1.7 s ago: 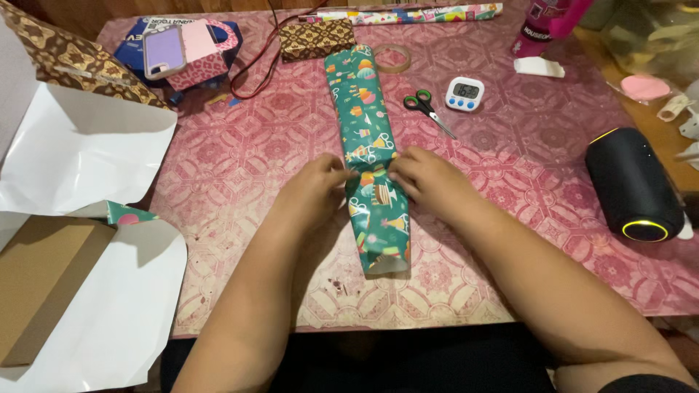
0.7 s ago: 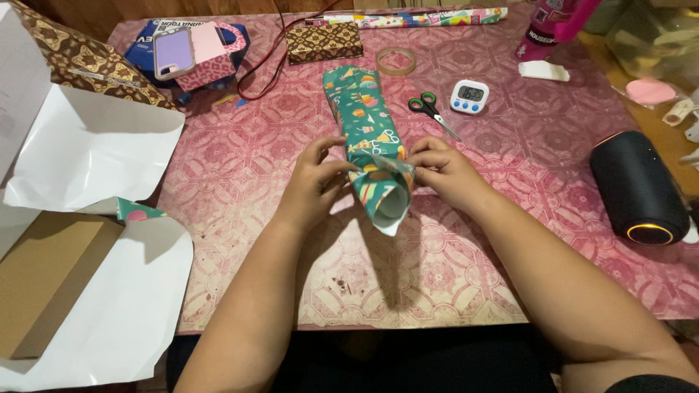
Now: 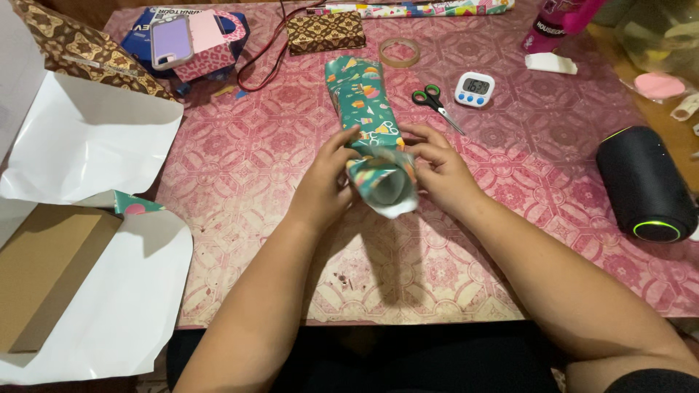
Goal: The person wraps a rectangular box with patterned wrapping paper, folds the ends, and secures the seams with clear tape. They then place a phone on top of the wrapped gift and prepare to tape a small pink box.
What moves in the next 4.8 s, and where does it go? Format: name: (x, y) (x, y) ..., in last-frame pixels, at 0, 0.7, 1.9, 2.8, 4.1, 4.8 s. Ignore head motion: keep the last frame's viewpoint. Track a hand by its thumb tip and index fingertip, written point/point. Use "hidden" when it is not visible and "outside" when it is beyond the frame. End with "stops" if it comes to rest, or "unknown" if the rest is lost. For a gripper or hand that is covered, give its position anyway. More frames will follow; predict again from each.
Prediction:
box wrapped in green patterned paper: (368, 127) (367, 127) (392, 126) (376, 115) (378, 133) (377, 131)
left hand: (360, 183)/(360, 159) (367, 192)/(370, 173) (393, 210)/(400, 183) (359, 175)/(365, 154) (350, 170)/(346, 169) (372, 184)/(351, 157)
right hand: (413, 167)/(398, 160) (412, 208)/(389, 166) (451, 261)/(459, 256) (406, 176)/(400, 150) (402, 185)/(415, 191) (394, 183)/(401, 183)

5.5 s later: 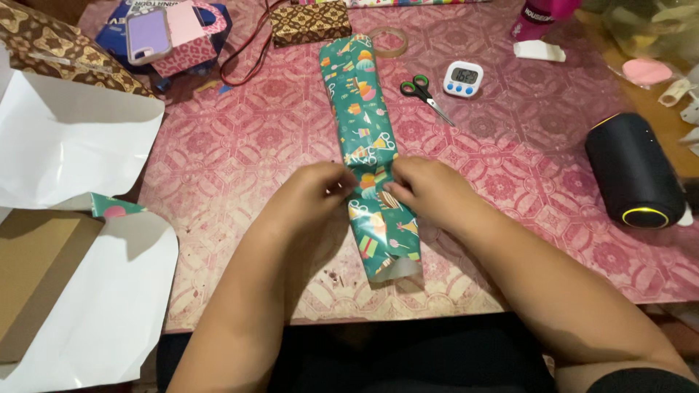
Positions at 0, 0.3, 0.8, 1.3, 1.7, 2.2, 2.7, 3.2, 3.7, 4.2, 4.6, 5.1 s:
box wrapped in green patterned paper: (363, 126) (362, 125) (360, 126) (357, 119) (357, 118) (359, 123) (362, 128) (359, 123) (360, 124) (351, 128) (345, 129) (342, 136)
left hand: (353, 191)/(359, 183) (351, 221)/(363, 205) (345, 196)/(355, 180) (335, 166)/(330, 150) (344, 167)/(331, 136) (357, 164)/(335, 149) (346, 153)/(335, 141) (345, 146)/(324, 135) (345, 145)/(339, 140) (356, 176)/(312, 148) (345, 184)/(305, 144) (320, 192)/(288, 133)
right hand: (387, 190)/(398, 181) (427, 209)/(388, 198) (406, 194)/(387, 178) (392, 165)/(384, 155) (388, 163)/(384, 147) (390, 147)/(384, 144) (386, 150)/(390, 131) (383, 152)/(383, 122) (385, 152)/(387, 121) (367, 194)/(363, 151) (364, 200)/(360, 154) (354, 207)/(333, 168)

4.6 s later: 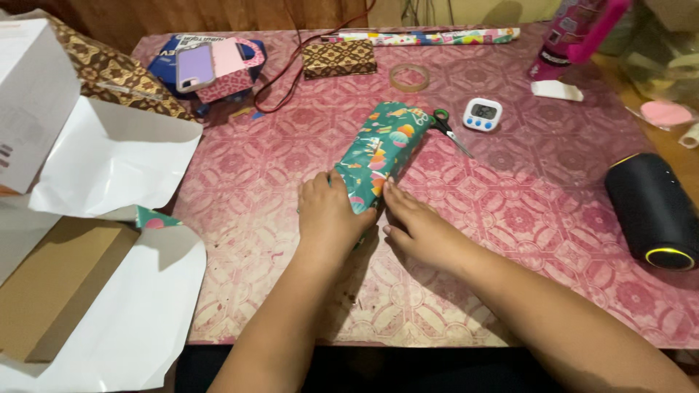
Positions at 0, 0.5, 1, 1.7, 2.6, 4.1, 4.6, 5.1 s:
box wrapped in green patterned paper: (370, 163) (367, 168) (360, 166) (383, 139) (379, 160) (335, 138) stops
phone in purple case: (194, 67) (194, 67) (194, 67) (204, 68) (341, 174) (310, 147) stops
roll of clear tape: (410, 77) (410, 77) (410, 77) (410, 77) (410, 77) (400, 61) (418, 50) (420, 182)
left hand: (370, 213)/(335, 175) (345, 219)/(319, 163) (337, 214)/(312, 166) (316, 201)/(295, 170) (343, 212)/(297, 136) (399, 231)/(396, 200) (381, 207)/(371, 177) (397, 186)/(380, 168)
right hand: (386, 230)/(384, 186) (377, 236)/(360, 198) (340, 144)/(333, 131) (229, 94)/(208, 73) (363, 212)/(353, 186) (399, 80)/(400, 73) (415, 64)/(415, 62) (444, 198)/(434, 187)

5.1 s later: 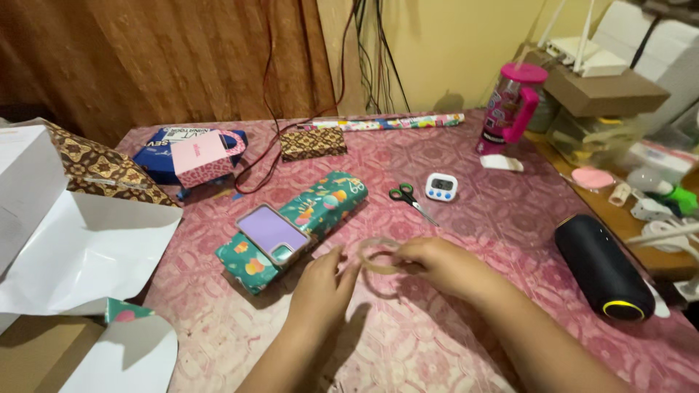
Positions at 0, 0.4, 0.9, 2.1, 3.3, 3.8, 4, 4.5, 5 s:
roll of clear tape: (381, 255) (375, 247) (369, 250) (377, 250) (384, 253) (388, 246) (394, 243) (392, 256) (402, 247)
left hand: (355, 266)/(340, 248) (354, 241)/(359, 220) (348, 247)/(355, 223) (361, 252)/(365, 226) (374, 259)/(378, 243) (374, 247)/(370, 234) (376, 249)/(373, 226) (373, 251)/(378, 235) (382, 256)/(382, 236)
right hand: (402, 273)/(392, 263) (416, 248)/(406, 228) (405, 254)/(391, 240) (400, 256)/(398, 250) (406, 258)/(401, 249) (405, 255)/(402, 245) (413, 246)/(406, 240) (407, 253)/(398, 243) (417, 236)/(405, 234)

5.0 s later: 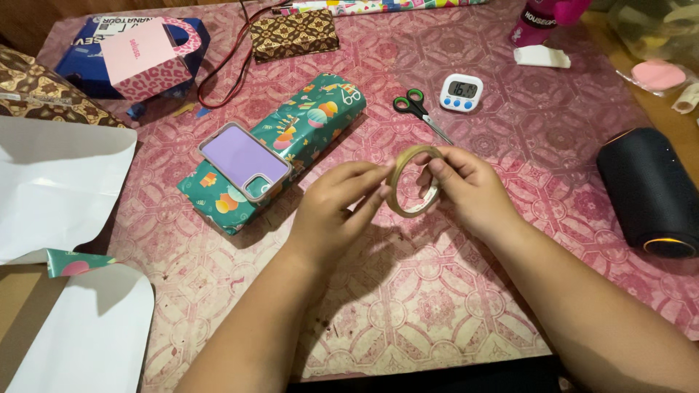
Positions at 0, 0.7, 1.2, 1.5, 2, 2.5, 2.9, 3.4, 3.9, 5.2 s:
roll of clear tape: (416, 180) (420, 173) (409, 195) (415, 196) (421, 201) (424, 200) (420, 206) (423, 203) (422, 208) (394, 203)
left hand: (389, 192)/(391, 166) (389, 198)/(388, 172) (373, 191)/(379, 174) (379, 194)/(381, 182) (382, 199)/(386, 189) (379, 204)/(390, 187) (379, 204)/(388, 189) (378, 205)/(390, 189) (386, 206)/(397, 187) (392, 203)/(386, 175)
right hand: (434, 164)/(418, 161) (439, 156)/(423, 154) (425, 178)/(412, 166) (427, 175)/(414, 164) (425, 175)/(410, 172) (426, 172)/(413, 174) (423, 176)/(409, 178) (425, 172)/(413, 177) (424, 177)/(410, 187) (417, 214)/(418, 195)

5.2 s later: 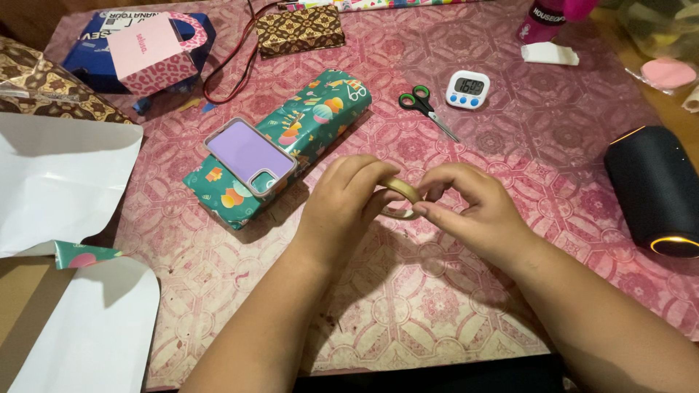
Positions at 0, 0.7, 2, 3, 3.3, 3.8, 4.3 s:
roll of clear tape: (398, 199) (388, 209) (402, 223) (387, 210) (383, 215) (390, 225) (388, 225)
left hand: (395, 199)/(390, 170) (396, 198)/(388, 177) (409, 210)/(403, 193) (396, 203)/(395, 171) (385, 204)/(389, 177) (390, 207)/(395, 187) (389, 210)/(396, 187)
right hand: (420, 210)/(422, 190) (422, 207)/(416, 198) (425, 203)/(417, 193) (407, 211)/(407, 191) (404, 219)/(405, 202) (411, 236)/(412, 215) (410, 237)/(414, 214)

